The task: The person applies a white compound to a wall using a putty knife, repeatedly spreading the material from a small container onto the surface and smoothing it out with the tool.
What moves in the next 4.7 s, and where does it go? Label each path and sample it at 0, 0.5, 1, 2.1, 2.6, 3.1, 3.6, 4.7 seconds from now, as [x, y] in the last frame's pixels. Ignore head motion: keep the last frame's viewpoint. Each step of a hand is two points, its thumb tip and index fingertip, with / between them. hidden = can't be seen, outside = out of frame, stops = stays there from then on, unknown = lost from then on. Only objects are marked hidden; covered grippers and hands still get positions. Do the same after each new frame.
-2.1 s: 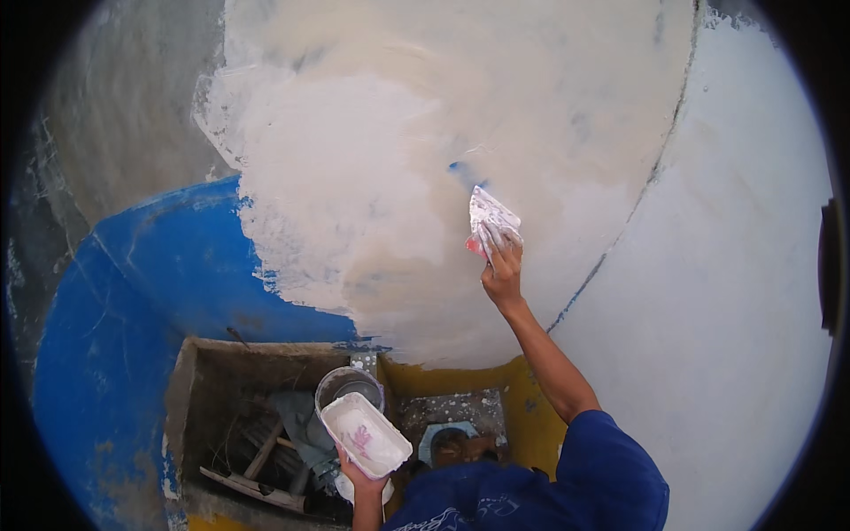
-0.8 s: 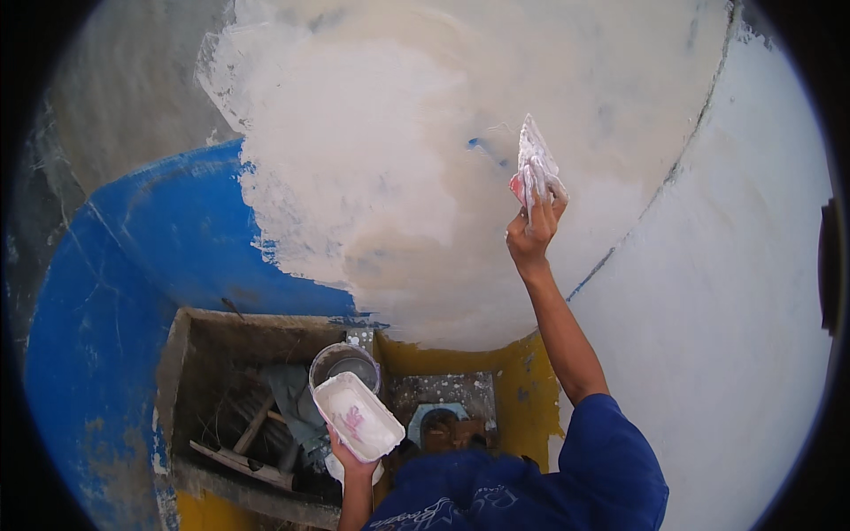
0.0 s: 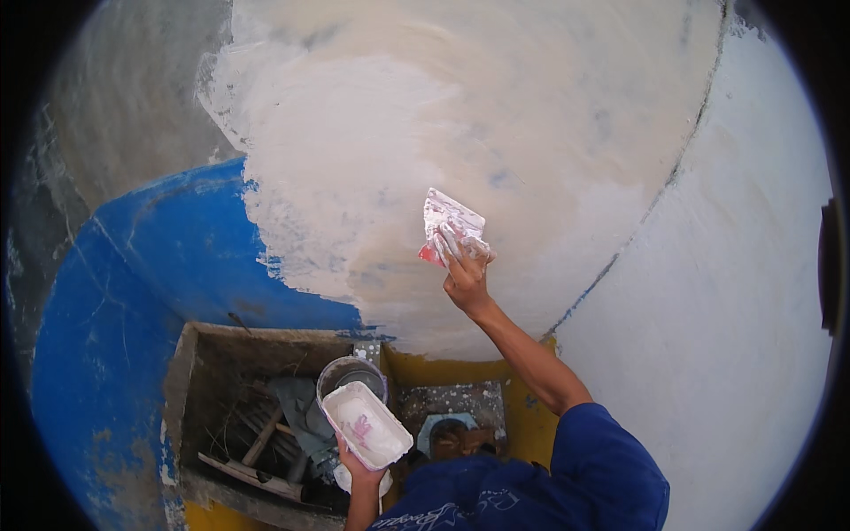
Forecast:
red putty knife coated in white compound: [453, 227] [464, 199] [528, 188] [482, 204] [535, 193] [476, 223] [538, 205] [487, 203]
right hand: [461, 265]/[449, 239] [481, 237]/[459, 207] [528, 234]/[518, 206] [479, 241]/[462, 219] [531, 238]/[525, 208] [476, 253]/[461, 233] [531, 246]/[525, 218] [485, 240]/[466, 218]

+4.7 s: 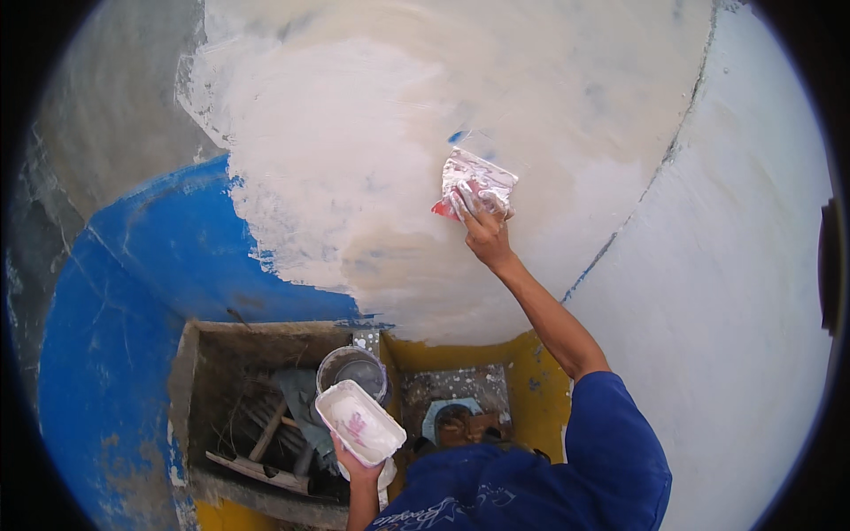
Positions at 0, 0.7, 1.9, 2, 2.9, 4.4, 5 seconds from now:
red putty knife coated in white compound: [475, 186] [458, 234] [496, 192] [526, 151] [466, 160] [465, 200] [470, 201]
right hand: [475, 224]/[454, 203] [479, 263]/[456, 245] [495, 230]/[480, 205] [520, 201]/[507, 169] [474, 208]/[452, 182] [473, 233]/[451, 216] [475, 238]/[454, 226]

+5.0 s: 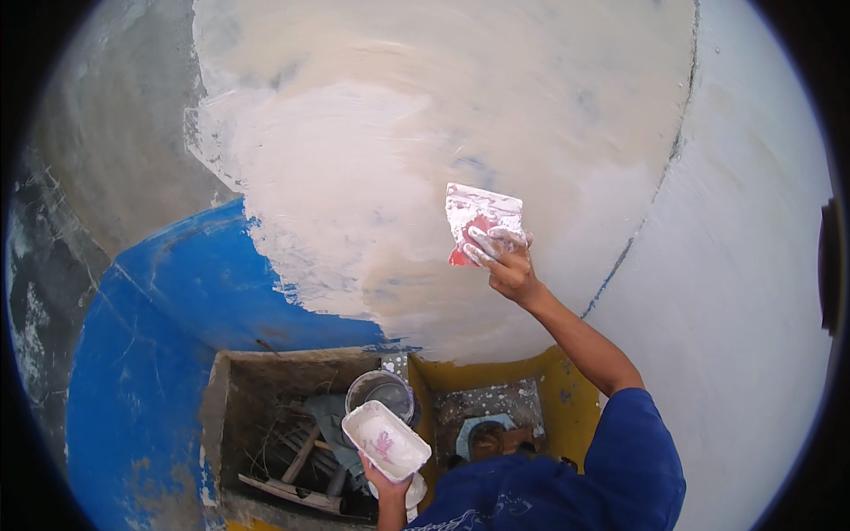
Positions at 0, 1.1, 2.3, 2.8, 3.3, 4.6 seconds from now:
red putty knife coated in white compound: [483, 223] [458, 248] [523, 326] [524, 305] [498, 242] [504, 285]
white rectangular compound container: [385, 441] hidden [398, 444] [410, 439] [396, 443] [411, 443]
right hand: [491, 259]/[469, 249] [481, 273]/[453, 266] [529, 340]/[529, 329] [528, 318]/[526, 323] [473, 255]/[500, 241] [521, 275]/[514, 283]

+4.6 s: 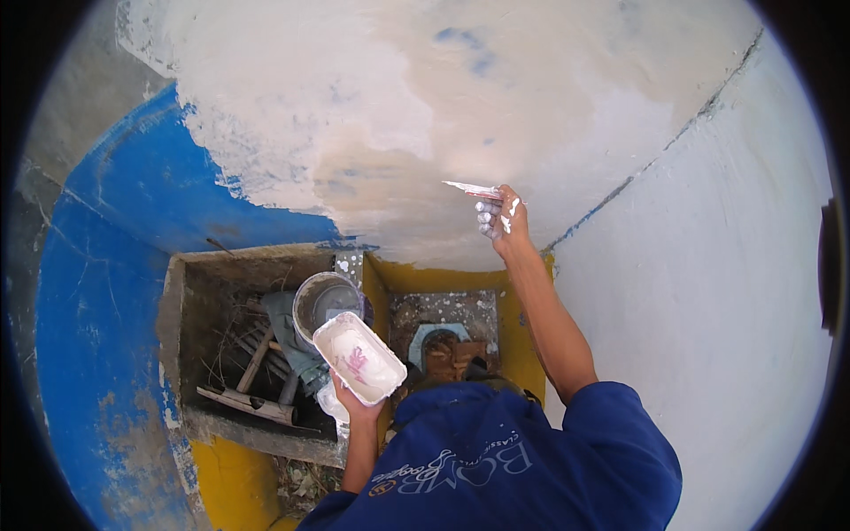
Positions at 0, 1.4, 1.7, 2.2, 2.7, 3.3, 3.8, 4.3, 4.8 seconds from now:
red putty knife coated in white compound: [478, 191] [525, 150] [490, 168] [546, 121] [534, 136] [635, 38] [685, 38] hidden [576, 24]
white rectangular compound container: [359, 358] hidden hidden [364, 353] [368, 347] [373, 339] [373, 341] [379, 344] [381, 338]
right hand: [499, 184]/[490, 191] [541, 148]/[525, 154] [508, 157]/[503, 171] [563, 126]/[549, 130] [549, 123]/[542, 136] [661, 41]/[642, 45] [710, 54]/[710, 37] unknown

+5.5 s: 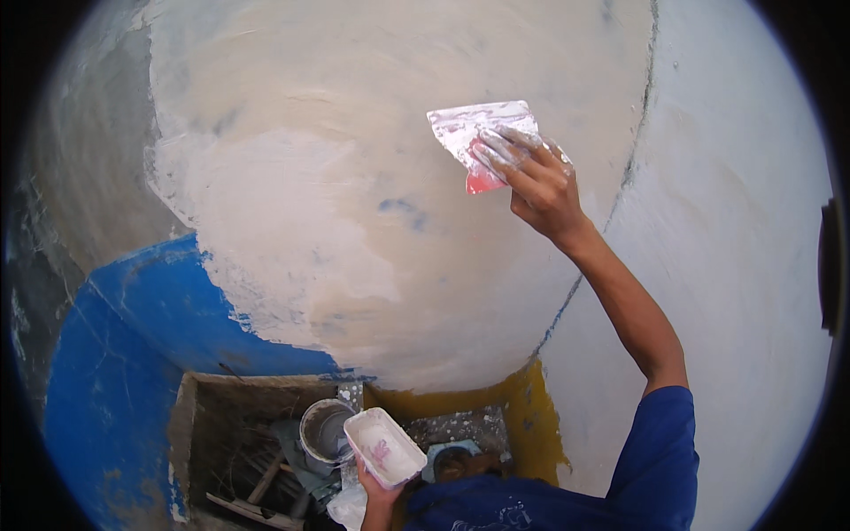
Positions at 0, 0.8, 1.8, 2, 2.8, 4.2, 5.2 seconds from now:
red putty knife coated in white compound: [486, 141] [511, 80] [504, 103] [513, 37] [482, 229] [455, 92] [474, 246]
white rectangular compound container: [384, 447] [389, 445] [391, 449] [391, 446] [389, 453] [383, 451] [369, 457]
left hand: [358, 452]/[382, 434] [360, 449]/[384, 431] [363, 453]/[386, 434] [363, 452]/[386, 433] [359, 459]/[383, 440] [353, 456]/[377, 439] [343, 461]/[363, 442]
right hand: [517, 164]/[480, 146] [538, 118]/[501, 91] [532, 123]/[496, 110] [542, 74]/[505, 49] [502, 250]/[473, 240] [485, 136]/[444, 114] [489, 277]/[460, 254]

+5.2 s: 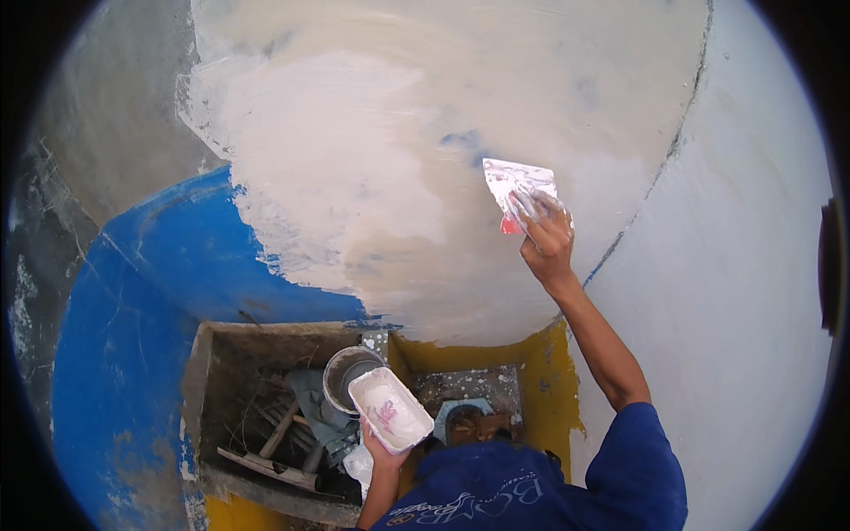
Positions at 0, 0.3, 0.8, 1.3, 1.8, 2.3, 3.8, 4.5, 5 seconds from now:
red putty knife coated in white compound: [522, 192] [488, 162] [405, 98] [460, 165] [419, 320] [366, 395] [453, 170] [482, 210] [496, 175]
white rectangular compound container: [390, 410] [384, 408] [372, 414] [373, 412] [373, 400] [362, 393] [384, 388] [383, 393] [376, 395]
left hand: [363, 414]/[385, 394] [357, 414]/[379, 394] [344, 417]/[368, 397] [345, 416]/[369, 397] [343, 406]/[364, 382] [329, 407]/[343, 379] [348, 390]/[374, 369] [348, 398]/[374, 378] [344, 403]/[368, 382]
right hand: [534, 225]/[509, 198] outside [440, 129]/[394, 105] [480, 197]/[449, 177] [434, 325]/[429, 313] [377, 410]/[370, 388] [448, 210]/[433, 178] [488, 247]/[482, 213] [494, 220]/[487, 190]

